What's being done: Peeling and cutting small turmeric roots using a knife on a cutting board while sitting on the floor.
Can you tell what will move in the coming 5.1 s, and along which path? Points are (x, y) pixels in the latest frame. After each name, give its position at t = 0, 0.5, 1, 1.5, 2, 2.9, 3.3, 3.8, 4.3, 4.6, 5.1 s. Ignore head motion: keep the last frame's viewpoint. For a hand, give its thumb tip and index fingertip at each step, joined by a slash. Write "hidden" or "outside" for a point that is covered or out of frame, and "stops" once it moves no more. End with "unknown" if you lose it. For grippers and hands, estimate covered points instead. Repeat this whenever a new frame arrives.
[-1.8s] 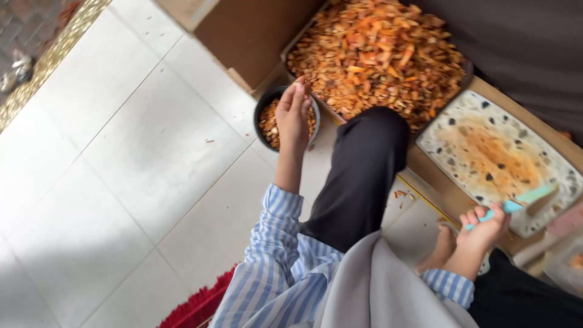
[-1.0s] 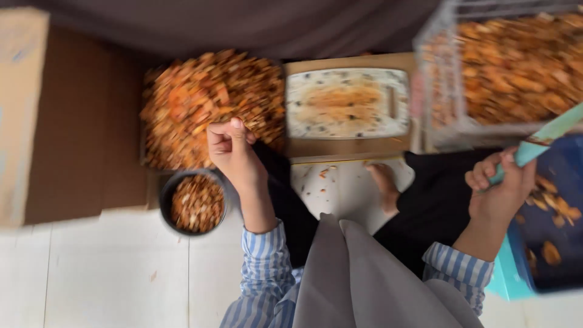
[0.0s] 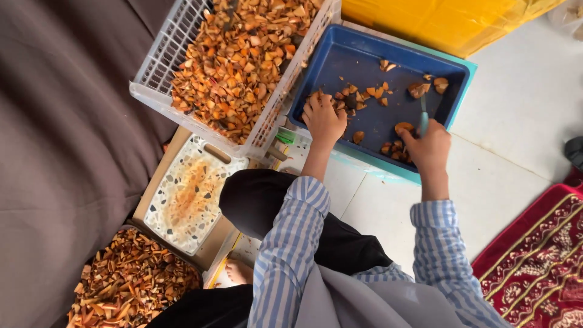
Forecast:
small teal knife: (424, 117) (402, 128) (384, 122) (375, 109) (342, 105) (340, 104) (330, 110) (361, 85) (388, 71) (333, 88) (366, 72)
handful of turmeric pieces: hidden hidden hidden hidden hidden hidden (324, 117) (325, 105) (308, 104) (301, 101) (300, 103)
left hand: (340, 111)/(330, 100) (346, 112)/(337, 102) (315, 99)/(317, 95) (329, 111)/(329, 105) (329, 115)/(327, 106) (326, 126)/(327, 119) (328, 122)/(329, 116) (318, 98)/(327, 91) (298, 93)/(306, 83) (288, 96)/(297, 83) (289, 98)/(296, 85)
right hand: (397, 133)/(419, 134) (397, 148)/(408, 149) (377, 132)/(377, 138) (364, 128)/(370, 126) (339, 130)/(348, 120) (343, 125)/(344, 115) (333, 122)/(330, 114) (333, 110)/(357, 110) (368, 85)/(385, 94) (339, 102)/(335, 88) (358, 86)/(357, 77)

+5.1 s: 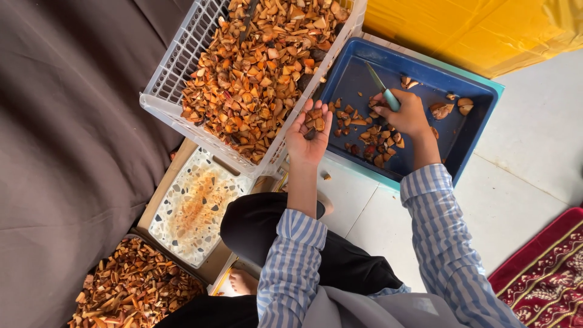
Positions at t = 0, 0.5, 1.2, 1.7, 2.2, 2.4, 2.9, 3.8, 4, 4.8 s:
small teal knife: (386, 93) (400, 85) (362, 104) (411, 81) (388, 103) (391, 98) (309, 143) (176, 215) (173, 216) (209, 222)
handful of turmeric pieces: (314, 121) (343, 134) (312, 127) (315, 129) (318, 131) (324, 136) (177, 238) (178, 232) (176, 236) (180, 225)
left hand: (303, 116)/(311, 102) (336, 120)/(348, 115) (302, 117)/(312, 106) (305, 120)/(316, 110) (308, 122)/(318, 112) (316, 122)/(325, 114) (162, 238)/(163, 236) (160, 246)/(157, 232) (167, 246)/(158, 238) (191, 226)/(183, 224)
right hand: (376, 107)/(376, 97) (371, 105)/(371, 95) (367, 115)/(367, 110) (402, 91)/(405, 89) (393, 119)/(388, 104) (388, 117)/(393, 105) (357, 123)/(359, 115) (172, 230)/(179, 224) (172, 230)/(175, 225) (205, 223)/(212, 228)

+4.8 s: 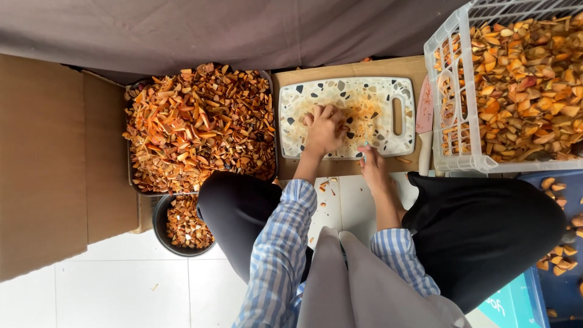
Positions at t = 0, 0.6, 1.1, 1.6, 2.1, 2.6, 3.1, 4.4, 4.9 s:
small teal knife: (367, 147) (359, 155) (358, 155) (355, 156) (360, 156) (356, 156) (364, 156) stops
handful of turmeric pieces: (335, 120) (323, 117) stops
left hand: (343, 131)/(341, 122) (346, 144)/(345, 141) (342, 145)/(344, 145) (339, 143)/(343, 145) (339, 145)/(341, 144) (339, 145)/(342, 146) (344, 140)/(345, 142) (348, 145)/(346, 141) (326, 154)/(318, 144)
right hand: (368, 145)/(358, 152) (362, 160)/(357, 166) (358, 160)/(357, 168) (353, 157)/(354, 163) (362, 160)/(362, 159) (356, 160)/(355, 164) (365, 160)/(365, 167) (367, 159)/(366, 166) (369, 160)/(369, 166)

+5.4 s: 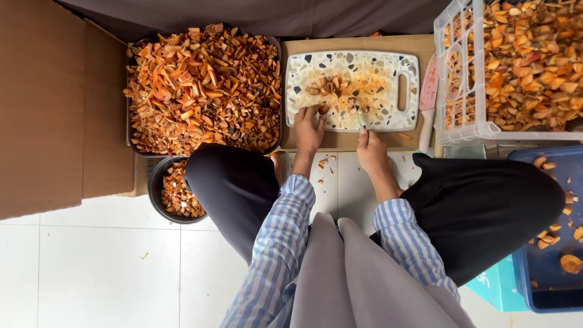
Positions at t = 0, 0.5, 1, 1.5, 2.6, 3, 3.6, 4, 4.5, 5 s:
small teal knife: (363, 128) (363, 122) (355, 129) (346, 129) (341, 128) (340, 124) (345, 130) (338, 129) stops
small brown turmeric piece: (322, 109) (334, 113) (343, 102) (321, 106) (332, 113) stops
left hand: (323, 118)/(319, 107) (337, 119)/(334, 104) (346, 101)/(342, 95) (325, 108)/(321, 104) (333, 114)/(333, 113) (334, 115)/(332, 113) (332, 115)/(332, 113) stops
right hand: (365, 131)/(362, 138) (364, 124)/(359, 131) (357, 133)/(356, 140) (348, 134)/(348, 139) (341, 136)/(341, 141) (341, 129)/(341, 139) (346, 135)/(344, 142) (339, 133)/(337, 138) (337, 129)/(334, 135) (339, 135)/(338, 143)

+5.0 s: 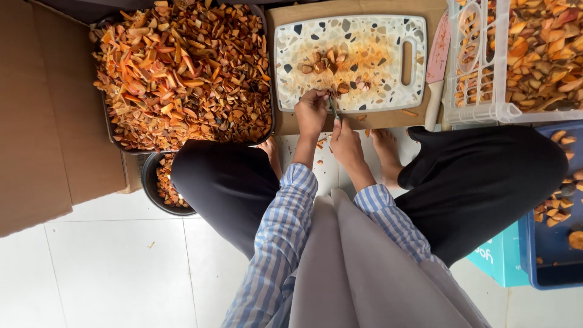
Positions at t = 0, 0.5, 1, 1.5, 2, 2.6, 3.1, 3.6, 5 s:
small teal knife: (336, 114) (366, 106) (338, 121) (347, 117) (344, 115) (337, 112) (334, 105) (341, 119) (336, 113)
left hand: (326, 95)/(326, 94) (346, 93)/(340, 79) (329, 90)/(325, 78) (333, 80)/(326, 71) (324, 104)/(319, 94) (325, 100)/(322, 92) (324, 97)/(323, 90) (321, 101)/(321, 92) (319, 99)/(317, 96)
right hand: (337, 121)/(337, 129) (372, 113)/(361, 128) (341, 126)/(340, 127) (346, 121)/(347, 124) (344, 120)/(344, 122) (335, 118)/(339, 124) (335, 110)/(336, 119) (342, 125)/(346, 133) (336, 118)/(338, 123)

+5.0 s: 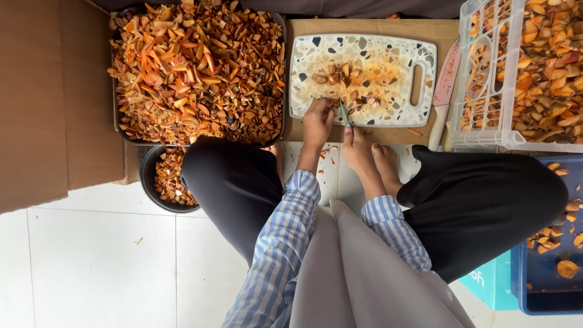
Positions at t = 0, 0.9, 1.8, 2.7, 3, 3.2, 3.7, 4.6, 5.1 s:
left hand: (332, 108)/(331, 104) (339, 113)/(337, 103) (337, 110)/(340, 106) (335, 109)/(338, 105) (334, 105)/(335, 101) (334, 106)/(337, 99) (310, 92)/(307, 75) (338, 115)/(328, 99) (331, 116)/(332, 91)

